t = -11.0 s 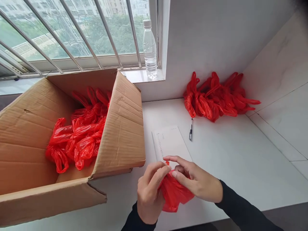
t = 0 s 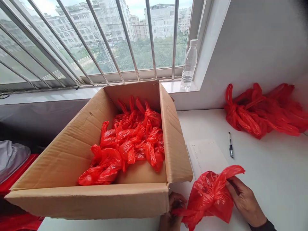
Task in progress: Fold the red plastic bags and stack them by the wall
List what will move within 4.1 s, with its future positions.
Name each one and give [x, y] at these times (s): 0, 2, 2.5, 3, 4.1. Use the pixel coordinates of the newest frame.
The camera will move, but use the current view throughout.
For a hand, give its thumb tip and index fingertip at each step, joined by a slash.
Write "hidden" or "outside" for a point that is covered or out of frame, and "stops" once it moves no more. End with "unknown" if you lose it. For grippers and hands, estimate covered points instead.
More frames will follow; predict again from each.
red plastic bag: [211, 196] hidden hidden [218, 198] [168, 174]

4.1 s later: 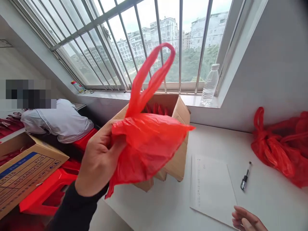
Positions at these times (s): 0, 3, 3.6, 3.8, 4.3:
red plastic bag: [267, 148] [260, 145] [218, 179] [218, 180] [217, 181]
left hand: [134, 137]/[134, 128] [203, 205]/[204, 194] [209, 190]/[203, 174] [205, 186]/[201, 174] [210, 199]/[208, 175]

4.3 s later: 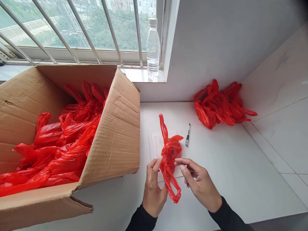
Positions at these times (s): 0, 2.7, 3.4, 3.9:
red plastic bag: [171, 154] [175, 159] [177, 164] [177, 162]
left hand: [166, 178]/[161, 158] [168, 172]/[170, 159] [166, 184]/[174, 170] [166, 182]/[173, 168]
right hand: [181, 166]/[175, 162] [223, 200]/outside [193, 147]/[188, 145] [193, 148]/[188, 148]

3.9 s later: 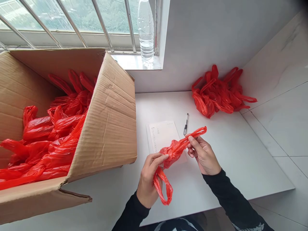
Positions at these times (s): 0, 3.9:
red plastic bag: [173, 151] [188, 199]
left hand: [163, 170]/[169, 157] [170, 188]/[179, 169]
right hand: [190, 137]/[185, 137] [210, 205]/[209, 198]

